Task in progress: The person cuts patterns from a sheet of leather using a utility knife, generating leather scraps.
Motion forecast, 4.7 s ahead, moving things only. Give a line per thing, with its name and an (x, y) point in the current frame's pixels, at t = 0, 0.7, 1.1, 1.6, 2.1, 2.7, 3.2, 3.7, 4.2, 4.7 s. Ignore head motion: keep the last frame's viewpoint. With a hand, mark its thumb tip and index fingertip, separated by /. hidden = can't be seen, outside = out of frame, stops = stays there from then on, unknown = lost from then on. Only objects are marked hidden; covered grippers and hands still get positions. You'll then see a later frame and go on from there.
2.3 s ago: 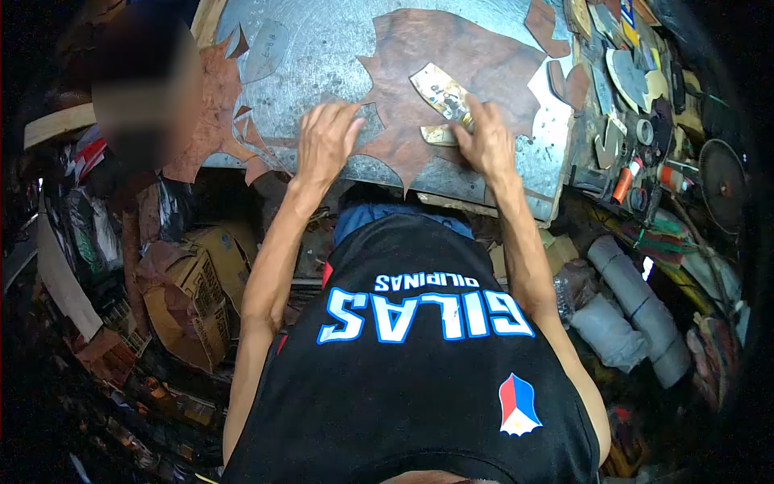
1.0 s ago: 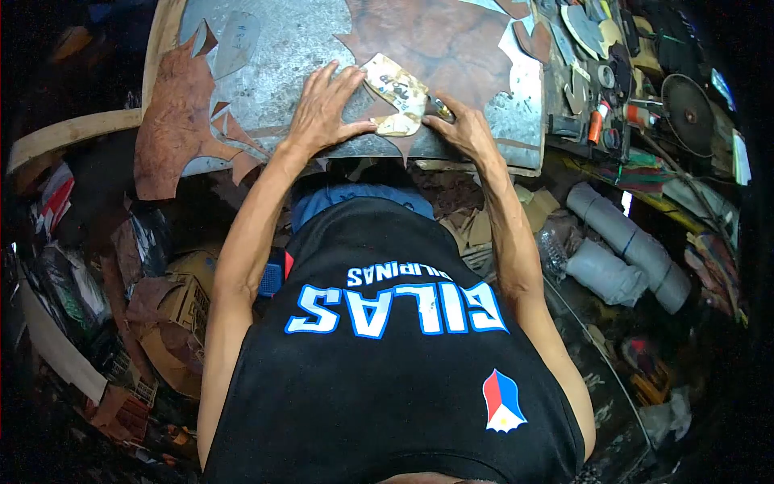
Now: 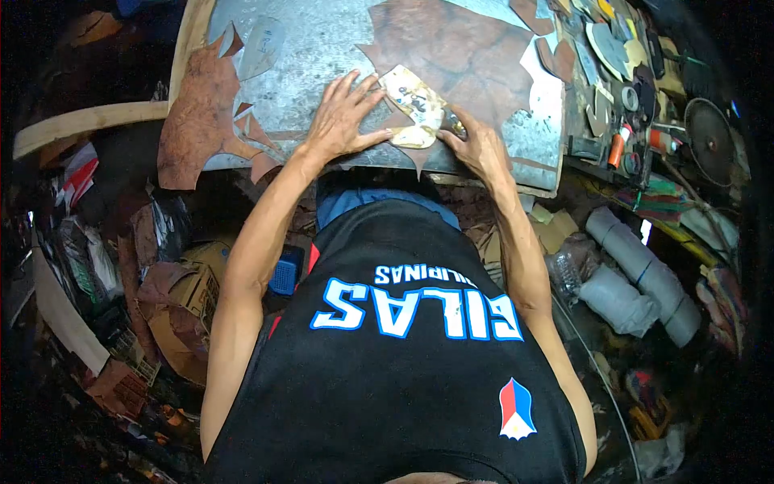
worn L-shaped pattern template: (415, 104) (418, 105) (418, 105) (426, 109) (406, 74) (404, 76) (397, 79) (411, 86) (420, 102) (414, 97)
utility knife: (456, 123) (455, 121) (457, 119) (422, 165) (391, 94) (390, 98) (387, 101) (394, 105) (403, 116) (409, 120)
left hand: (389, 134)/(382, 88) (387, 136)/(386, 91) (390, 136)/(385, 93) (419, 120)/(402, 97) (469, 88)/(425, 84) (466, 93)/(425, 82) (462, 99)/(423, 81) (465, 101)/(428, 76) (439, 98)/(427, 88) (396, 125)/(409, 85)
right hand: (440, 134)/(453, 108) (444, 132)/(451, 106) (446, 129)/(455, 105) (424, 176)/(418, 153) (396, 105)/(392, 93) (389, 99)/(387, 87) (384, 102)/(382, 88) (396, 116)/(399, 100) (410, 128)/(413, 114) (412, 125)/(411, 114)

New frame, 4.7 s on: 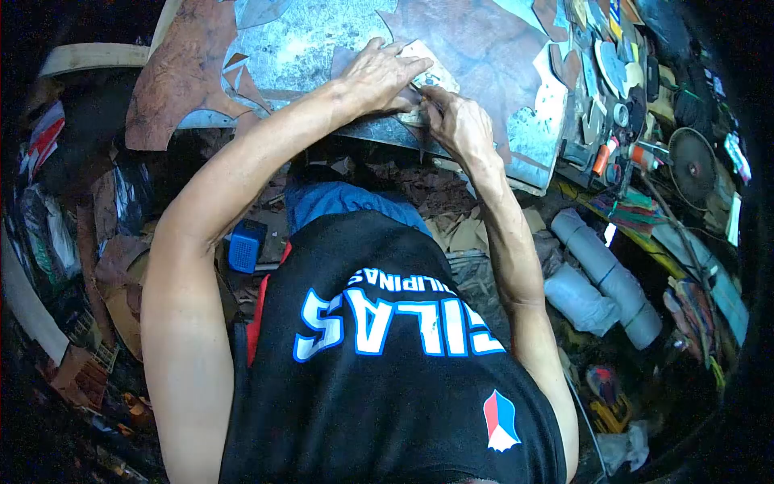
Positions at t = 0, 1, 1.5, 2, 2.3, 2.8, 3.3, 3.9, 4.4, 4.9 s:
worn L-shaped pattern template: (431, 75) (436, 83) (442, 92) (445, 103) (442, 106) (440, 107) (438, 108) (439, 100) stops
utility knife: (423, 98) (441, 121) (426, 123) (385, 130) (370, 120) (373, 122) (337, 120) (402, 125) (402, 122) (403, 132)
left hand: (405, 101)/(428, 62) (406, 105)/(428, 84) (412, 105)/(432, 84) (433, 94)/(437, 90) (431, 96)/(439, 90) (436, 87)/(438, 85) (426, 78)/(431, 86) (405, 102)/(435, 81) stops
right hand: (427, 103)/(426, 92) (445, 122)/(443, 113) (431, 122)/(434, 123) (411, 106)/(419, 120) (392, 103)/(393, 120) (370, 115)/(378, 126) (323, 116)/(340, 109) (402, 133)/(406, 120) (399, 132)/(404, 119) (401, 140)/(407, 128)

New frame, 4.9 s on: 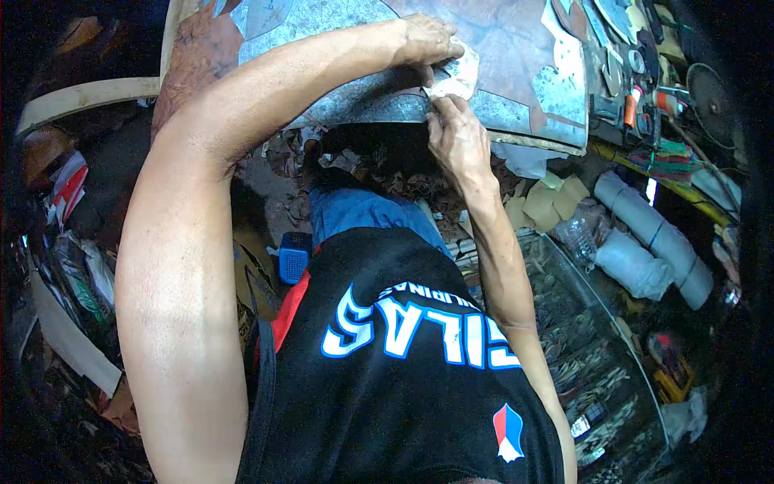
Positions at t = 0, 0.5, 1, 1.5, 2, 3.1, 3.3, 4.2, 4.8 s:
worn L-shaped pattern template: (460, 73) (461, 72) (459, 70) (457, 64) (458, 62) (445, 50) stops
utility knife: (433, 108) (445, 115) (454, 114) (476, 106) (486, 100) (487, 76) (488, 72) (490, 40) (465, 17)
left hand: (424, 84)/(451, 54) (426, 89)/(451, 57) (426, 88)/(452, 55) (425, 84)/(454, 53) (433, 77)/(453, 62) (448, 84)/(451, 51) (448, 85)/(452, 51) (450, 77)/(458, 55) (446, 82)/(451, 55)
right hand: (433, 116)/(436, 103) (445, 122)/(442, 103) (461, 119)/(450, 105) (481, 114)/(466, 102) (494, 110)/(479, 98) (499, 76)/(483, 74) (498, 71)/(484, 69) (496, 37)/(482, 37) (475, 21)/(459, 18)

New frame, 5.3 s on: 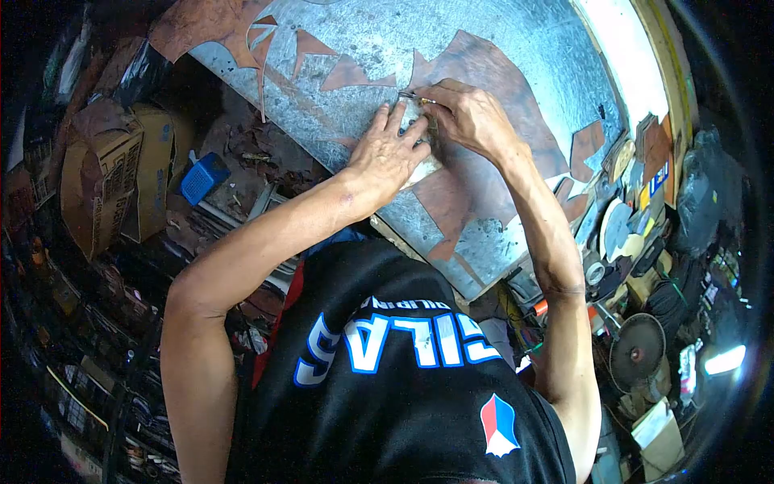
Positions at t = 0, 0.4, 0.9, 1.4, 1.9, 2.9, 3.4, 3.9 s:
utility knife: (426, 102) (432, 102) (451, 99) (463, 96) (447, 124) (447, 173) (451, 194) (472, 195)
left hand: (397, 165)/(418, 144) (394, 168)/(418, 142) (392, 164)/(417, 142) (392, 166)/(420, 141) (392, 166)/(420, 141) (391, 169)/(419, 141) (390, 167)/(422, 138) (367, 227)/(354, 201)
right hand: (432, 107)/(423, 92) (445, 109)/(433, 95) (457, 105)/(445, 91) (469, 102)/(457, 90) (448, 132)/(452, 114) (450, 180)/(452, 164) (452, 201)/(454, 186) (471, 200)/(474, 187)

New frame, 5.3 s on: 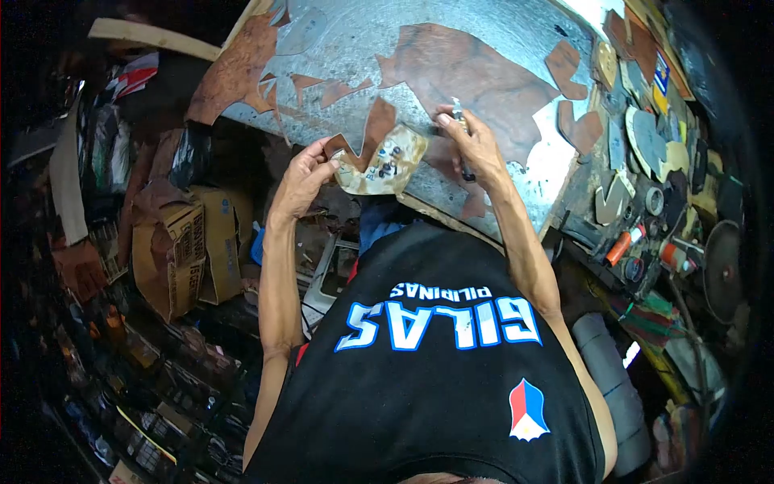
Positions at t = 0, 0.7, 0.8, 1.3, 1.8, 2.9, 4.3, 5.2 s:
worn L-shaped pattern template: (389, 161) (416, 152) (417, 150) (416, 147) (402, 121) (402, 121) (402, 121) (411, 117)
utility knife: (462, 133) (546, 164) (554, 162) (625, 136) (609, 139) (539, 206) (598, 158) (587, 86)
single L-shaped brown leather cutout: (375, 131) (504, 142) (510, 139) (585, 133) (576, 132) hidden hidden hidden
stack of brown leather cutouts: (582, 129) (582, 129) (582, 129) (582, 129) (582, 129) (517, 163) (576, 135) (580, 135)
left hand: (338, 162)/(343, 140) (385, 118)/(385, 103) (384, 116)/(383, 103) (377, 113)/(377, 104) (360, 86)/(355, 75) (503, 162)/(511, 150) (502, 138)/(494, 124) (398, 145)/(398, 119)
right hand: (441, 119)/(440, 118) (534, 157)/(538, 148) (544, 155)/(546, 146) (615, 127)/(613, 121) (600, 129)/(599, 127) (542, 186)/(549, 173) (591, 141)/(592, 148) (576, 88)/(587, 90)

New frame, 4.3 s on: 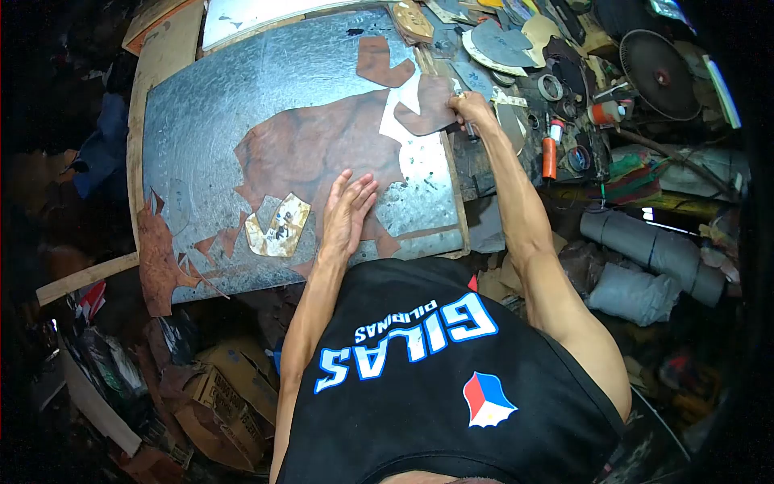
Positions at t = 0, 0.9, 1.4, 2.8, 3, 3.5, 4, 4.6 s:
worn L-shaped pattern template: (284, 227) (286, 221) (285, 219) (279, 230) (279, 230) (280, 228) (282, 224) (309, 257)
utility knife: (463, 109) (406, 59) (392, 46) (379, 160) (376, 130) (406, 56) (360, 175) (372, 242)
thin stack of brown leather cutouts: (380, 63) (375, 63) (361, 55) (352, 166) (344, 149) (360, 57) (343, 75) (343, 75)
left hand: (356, 184)/(349, 171) (294, 249)/(279, 231) (293, 239)/(273, 222) (343, 177)/(345, 161) (322, 166)/(320, 149) (270, 243)/(251, 223) (299, 240)/(280, 217) (292, 271)/(295, 258)
right hand: (446, 102)/(451, 106) (397, 70)/(410, 61) (390, 52)/(391, 43) (371, 154)/(370, 137) (368, 132)/(365, 120) (393, 59)/(398, 63) (349, 185)/(346, 168) (352, 249)/(354, 246)

